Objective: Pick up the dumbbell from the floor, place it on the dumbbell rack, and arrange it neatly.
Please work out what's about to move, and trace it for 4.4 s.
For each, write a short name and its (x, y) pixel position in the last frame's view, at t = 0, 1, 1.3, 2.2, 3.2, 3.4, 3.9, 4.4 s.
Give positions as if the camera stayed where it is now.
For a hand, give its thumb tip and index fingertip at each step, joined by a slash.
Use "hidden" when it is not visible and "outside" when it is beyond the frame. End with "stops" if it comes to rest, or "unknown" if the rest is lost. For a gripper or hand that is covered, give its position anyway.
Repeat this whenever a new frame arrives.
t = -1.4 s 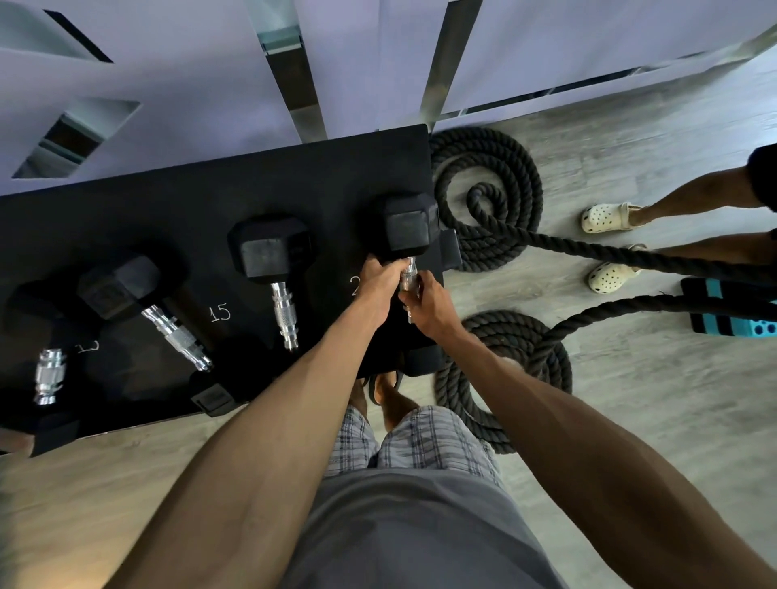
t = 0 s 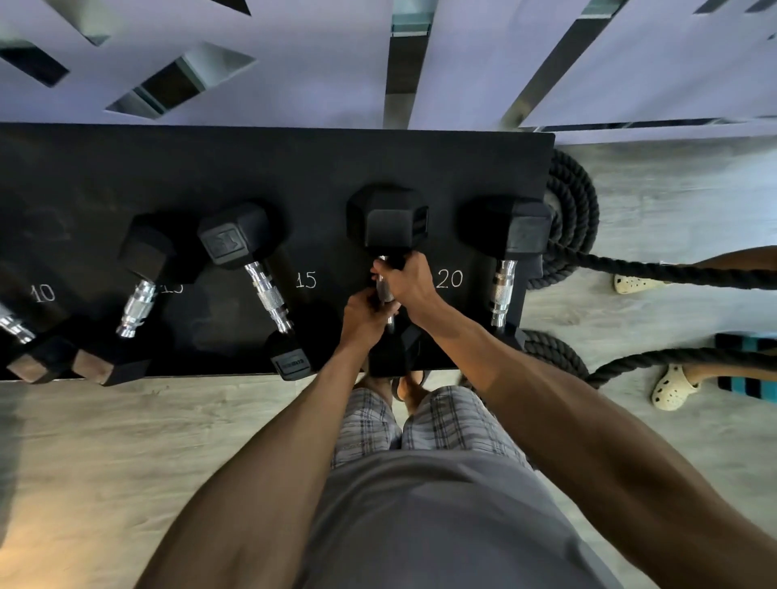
black 15 hex dumbbell: (266, 294) (266, 294) (267, 296) (298, 265) (307, 299) stops
black 15 hex dumbbell: (138, 306) (138, 306) (138, 306) (138, 306) (138, 306) (138, 302) (151, 298) (159, 276)
left hand: (394, 306)/(390, 301) (298, 310)/(308, 312) (266, 283)/(264, 285) (300, 245)/(304, 245) (156, 328)/(157, 334) (126, 330)/(126, 325) (146, 324)/(146, 316) (159, 301)/(160, 299)
right hand: (376, 265)/(378, 268) (361, 309)/(352, 307) (282, 320)/(295, 301) (291, 290)/(304, 282) (250, 337)/(249, 324) (179, 327)/(189, 317) (139, 288)/(138, 290) (133, 256)/(148, 261)

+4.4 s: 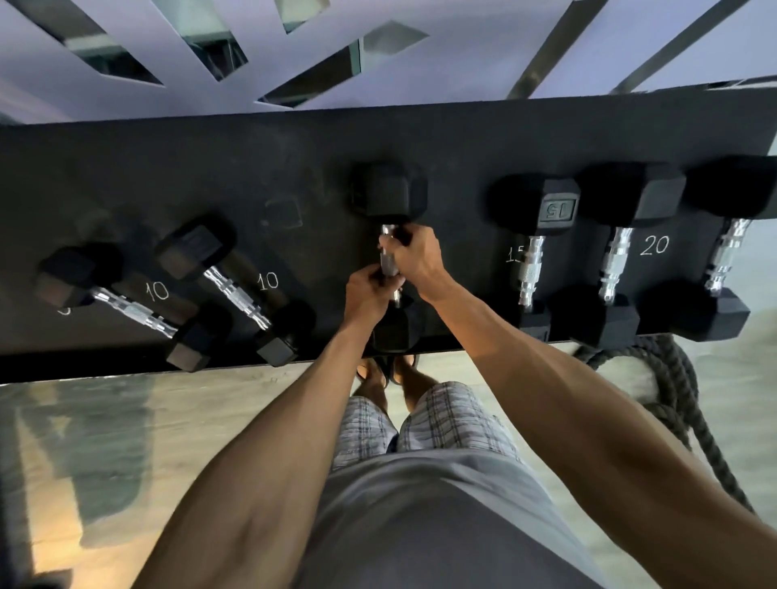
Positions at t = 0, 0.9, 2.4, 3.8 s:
black 15 hex dumbbell: (390, 257) (390, 279) stops
black 10 hex dumbbell: (237, 296) (237, 296) (262, 275) (250, 295)
left hand: (400, 281)/(394, 279) (287, 289)/(292, 291) (269, 254)/(270, 261) (125, 295)/(118, 297)
right hand: (382, 238)/(385, 242) (382, 267)/(386, 276) (255, 301)/(266, 301) (154, 328)/(162, 320)

